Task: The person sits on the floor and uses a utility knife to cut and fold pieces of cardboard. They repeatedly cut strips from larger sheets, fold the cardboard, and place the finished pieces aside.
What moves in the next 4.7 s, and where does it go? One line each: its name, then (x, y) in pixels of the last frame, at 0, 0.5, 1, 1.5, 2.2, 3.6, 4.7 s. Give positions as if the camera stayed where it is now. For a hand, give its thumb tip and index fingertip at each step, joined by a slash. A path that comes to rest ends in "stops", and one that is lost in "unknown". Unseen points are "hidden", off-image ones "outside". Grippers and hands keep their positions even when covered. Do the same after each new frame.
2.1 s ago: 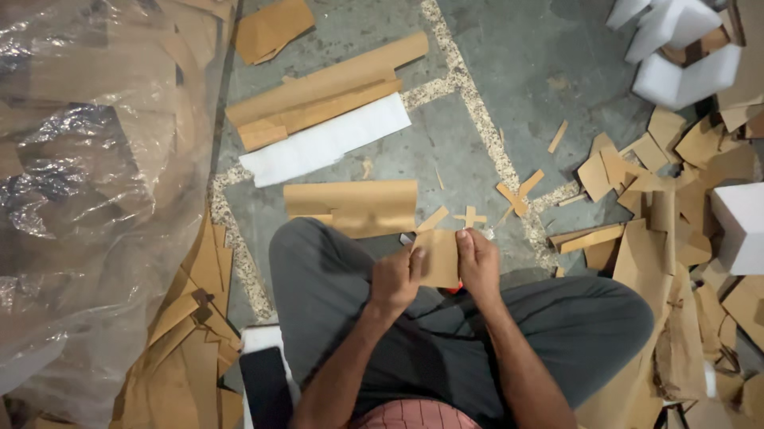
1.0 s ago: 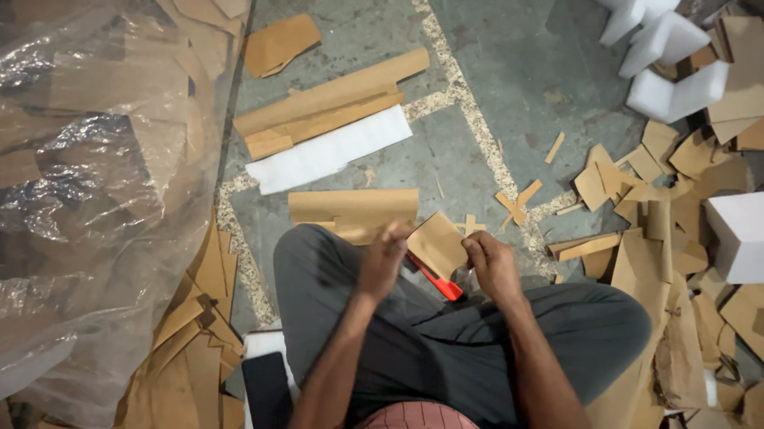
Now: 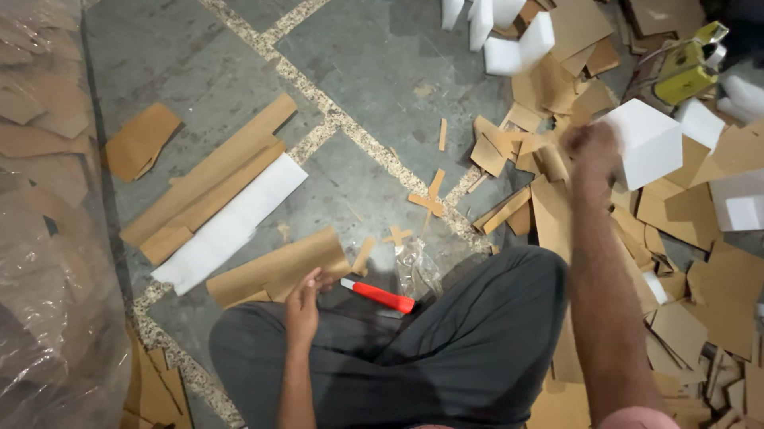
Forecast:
red utility knife: (380, 296) (380, 296) (380, 296) (356, 292) (338, 235) (379, 229) (375, 190)
brown cardboard sheet: (278, 272) (278, 272) (290, 271) (293, 269) (299, 241) (335, 239) (347, 233)
left hand: (311, 281)/(319, 269) (321, 284)/(319, 270) (295, 272)/(290, 265) (290, 261)/(280, 239) (323, 261)/(317, 251) (302, 251)/(303, 246) (321, 249)/(295, 235)
right hand: (557, 137)/(554, 139) (430, 235)/(427, 215) (363, 282)/(362, 269) (372, 293)/(374, 282) (337, 236)/(334, 230) (376, 243)/(386, 217) (380, 199)/(380, 177)

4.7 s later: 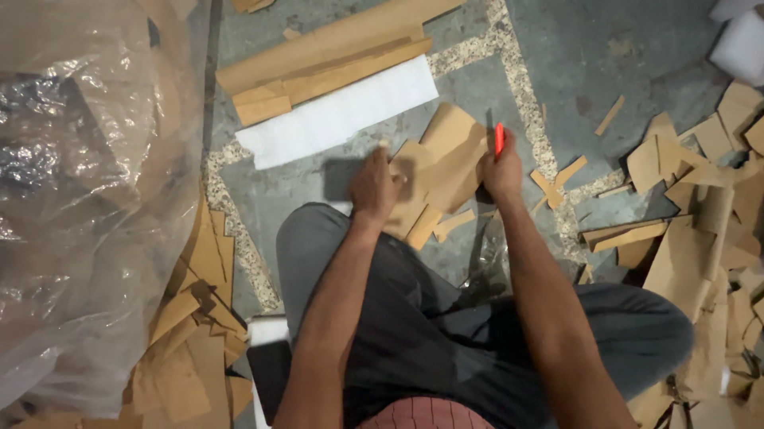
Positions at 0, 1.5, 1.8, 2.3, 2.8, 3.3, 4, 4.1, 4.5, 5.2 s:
red utility knife: (499, 143) (451, 173) (445, 176) (446, 179) (450, 191) (459, 197) (448, 202) (459, 199) (478, 194) (444, 169)
brown cardboard sheet: (434, 169) (416, 163) (416, 165) (415, 167) (418, 166) (416, 165) (430, 158) (433, 159) (435, 165) (425, 163)
left hand: (405, 177)/(385, 149) (420, 204)/(428, 156) (421, 202)/(428, 155) (420, 204)/(428, 156) (422, 203)/(429, 155) (424, 202)/(426, 152) (433, 187)/(429, 148) (431, 185)/(424, 146) (429, 191)/(430, 144) (430, 193)/(426, 134)
right hand: (490, 151)/(505, 127) (448, 203)/(454, 165) (444, 202)/(450, 169) (445, 208)/(448, 170) (454, 221)/(453, 184) (457, 219)/(471, 183) (444, 210)/(463, 181) (454, 204)/(477, 178) (472, 198)/(495, 173) (443, 200)/(446, 165)

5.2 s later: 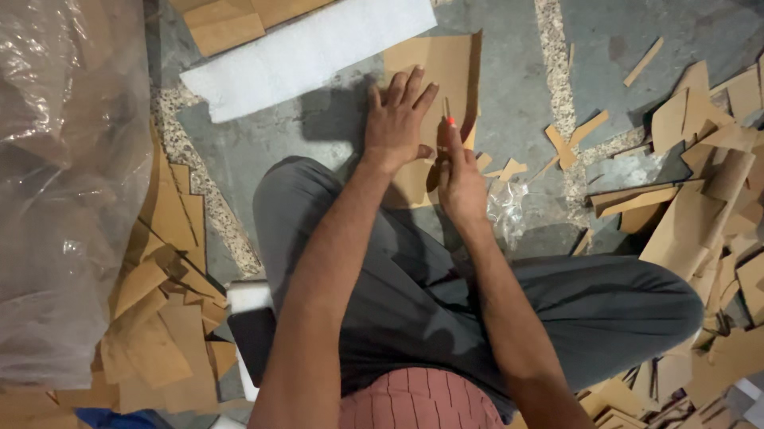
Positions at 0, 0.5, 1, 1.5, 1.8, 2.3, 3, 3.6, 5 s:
red utility knife: (451, 129) (456, 145) (443, 133) (440, 131) (441, 133) (445, 168) (574, 169) (541, 165) (541, 165)
brown cardboard sheet: (430, 119) (432, 119) (431, 118) (430, 120) (428, 120) (429, 121) (425, 133) (423, 121) (416, 155)
left hand: (431, 155)/(434, 85) (432, 157)/(435, 84) (432, 159)/(434, 84) (426, 160)/(433, 84) (427, 159)/(433, 85) (426, 159)/(433, 88) (411, 168)/(426, 114) (405, 179)/(430, 137) (387, 147)/(393, 136)
right hand: (447, 165)/(455, 125) (454, 166)/(470, 132) (445, 167)/(453, 127) (441, 165)/(451, 124) (445, 173)/(451, 126) (434, 209)/(453, 159) (487, 167)/(519, 144) (457, 112)/(457, 110) (435, 199)/(425, 195)

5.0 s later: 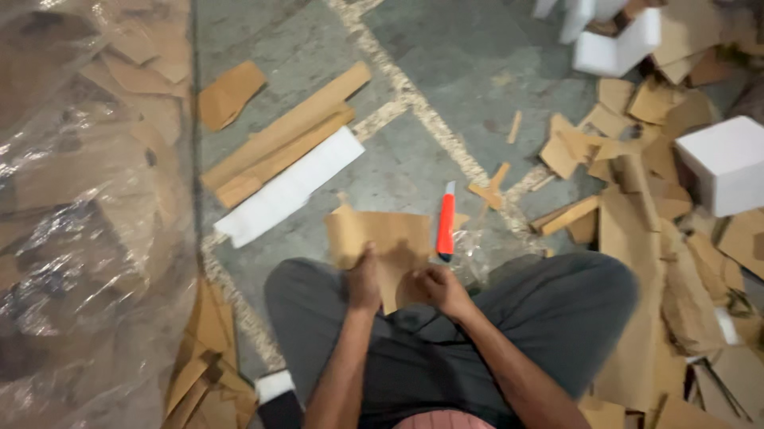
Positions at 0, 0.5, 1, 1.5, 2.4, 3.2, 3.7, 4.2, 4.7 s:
brown cardboard sheet: (392, 250) (401, 299) (425, 282) (424, 250) (419, 277) (416, 259) (406, 257) (414, 259) (419, 256)
left hand: (368, 251)/(373, 244) (403, 271)/(414, 263) (420, 308)/(441, 302) (419, 281)/(368, 250) (392, 275)/(363, 243) (393, 271)/(375, 258) (413, 300)/(401, 264) (375, 272)/(389, 256) (395, 279)/(400, 264)
right hand: (416, 276)/(410, 277) (424, 287)/(412, 244) (454, 256)/(456, 246) (458, 252)/(463, 240) (428, 274)/(425, 269) (446, 262)/(442, 254) (416, 309)/(407, 272) (438, 265)/(436, 247) (438, 260)/(439, 251)

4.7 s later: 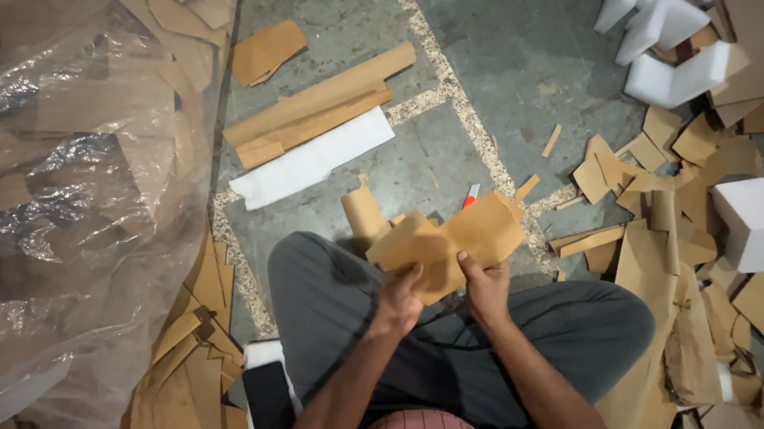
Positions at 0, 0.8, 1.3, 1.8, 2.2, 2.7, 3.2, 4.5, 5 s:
brown cardboard sheet: (445, 247) (420, 257) (420, 251) (422, 251) (450, 264) (451, 271) (440, 255) (442, 276) (447, 250)
left hand: (417, 266)/(425, 251) (393, 251)/(423, 242) (390, 250)/(421, 233) (414, 254)/(424, 258) (435, 261)/(445, 254) (434, 263)/(437, 263) (424, 249)/(423, 258) (415, 241)/(420, 236) (413, 262)/(426, 249)
right hand: (464, 255)/(467, 246) (441, 292)/(437, 252) (424, 309)/(429, 251) (460, 296)/(444, 253) (471, 252)/(468, 261) (474, 252)/(463, 257) (459, 256)/(458, 271) (450, 275)/(448, 254) (457, 252)/(461, 232)

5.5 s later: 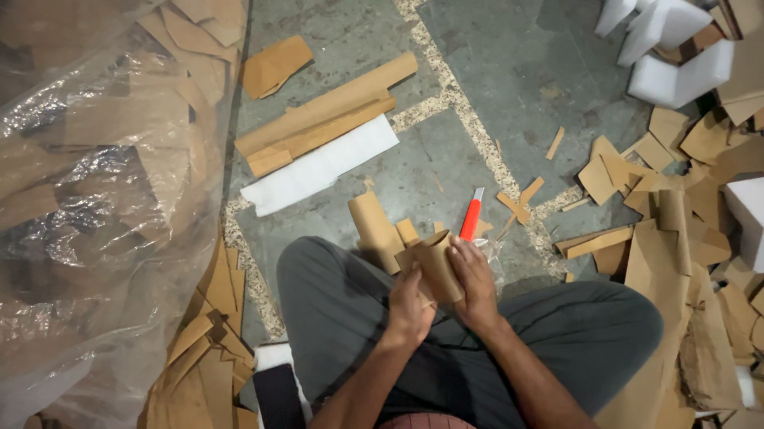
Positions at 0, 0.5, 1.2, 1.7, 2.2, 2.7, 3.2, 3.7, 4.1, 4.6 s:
brown cardboard sheet: (434, 268) (436, 259) (453, 234) (475, 251) (480, 256) (473, 255) (450, 237) (442, 232) (446, 265) (419, 233)
left hand: (414, 264)/(425, 252) (411, 250)/(433, 244) (442, 229)/(457, 238) (458, 238)/(462, 244) (471, 246)/(472, 240) (459, 246)/(454, 250) (437, 236)/(436, 236) (427, 231)/(428, 235) (432, 255)/(432, 254) (404, 235)/(405, 236)
right hand: (449, 274)/(453, 244) (433, 284)/(442, 239) (438, 280)/(448, 228) (511, 229)/(491, 231) (508, 231)/(502, 245) (497, 235)/(489, 243) (472, 240)/(471, 256) (471, 245)/(472, 263) (464, 247)/(470, 261) (440, 248)/(446, 254)

